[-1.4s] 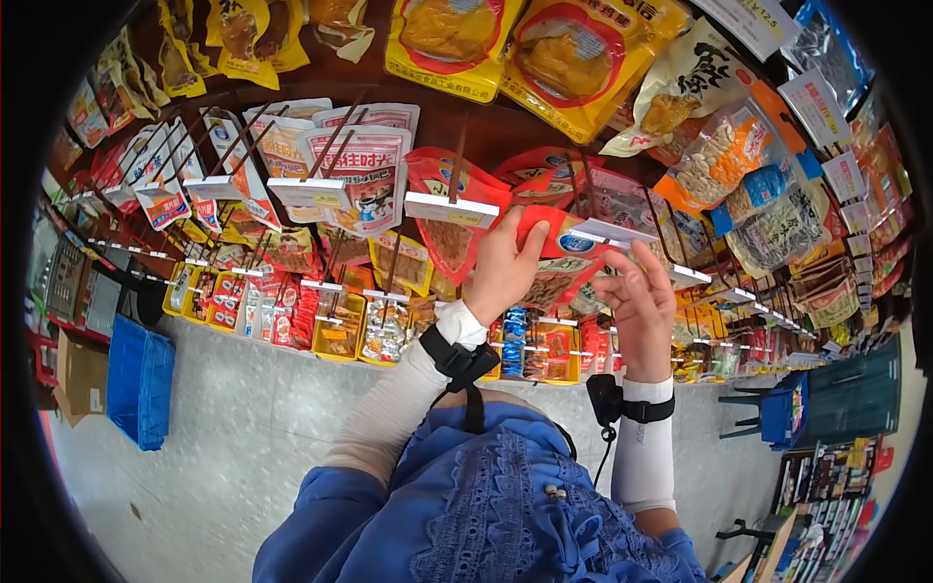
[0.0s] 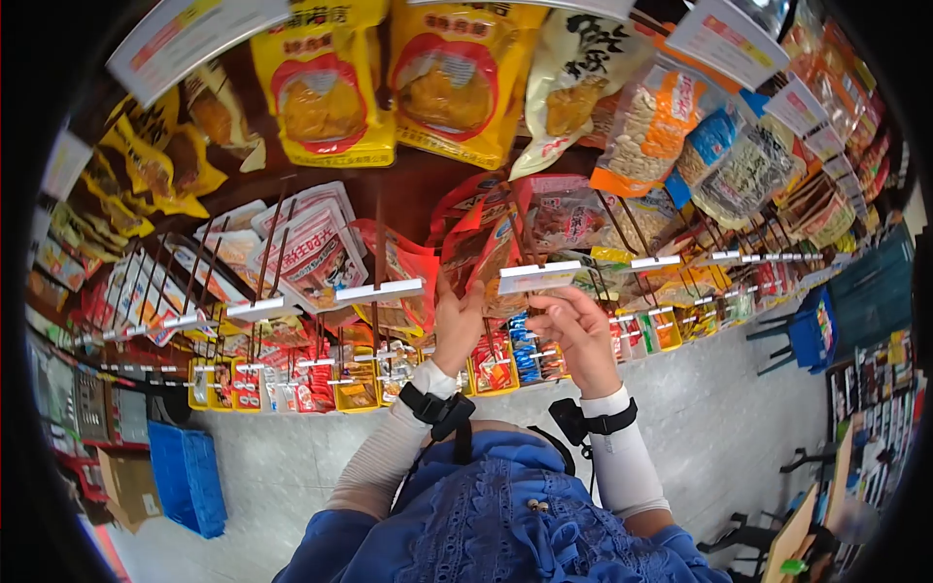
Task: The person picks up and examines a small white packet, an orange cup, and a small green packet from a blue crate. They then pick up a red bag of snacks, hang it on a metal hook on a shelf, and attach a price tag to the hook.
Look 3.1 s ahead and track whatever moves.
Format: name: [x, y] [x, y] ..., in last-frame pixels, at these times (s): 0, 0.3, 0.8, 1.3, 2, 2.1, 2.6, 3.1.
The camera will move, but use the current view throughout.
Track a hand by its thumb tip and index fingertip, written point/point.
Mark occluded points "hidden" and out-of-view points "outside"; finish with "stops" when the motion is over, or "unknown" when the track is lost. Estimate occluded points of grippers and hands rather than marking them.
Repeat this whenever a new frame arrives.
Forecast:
red snack bag: [485, 261] [499, 248] [504, 233] [504, 233] hidden hidden hidden hidden
left hand: [479, 282]/[438, 267] [478, 291]/[455, 274] [509, 331]/[502, 320] [676, 363]/[670, 356] [773, 331]/[769, 326] [781, 330]/[776, 326] [789, 321]/[783, 317] [816, 328]/[812, 324]
right hand: [558, 310]/[550, 286] [569, 322]/[564, 299] [684, 361]/[677, 348] [743, 388]/[739, 379] [804, 354]/[801, 351] [807, 349]/[804, 345] [819, 330]/[816, 326] [831, 340]/[829, 337]

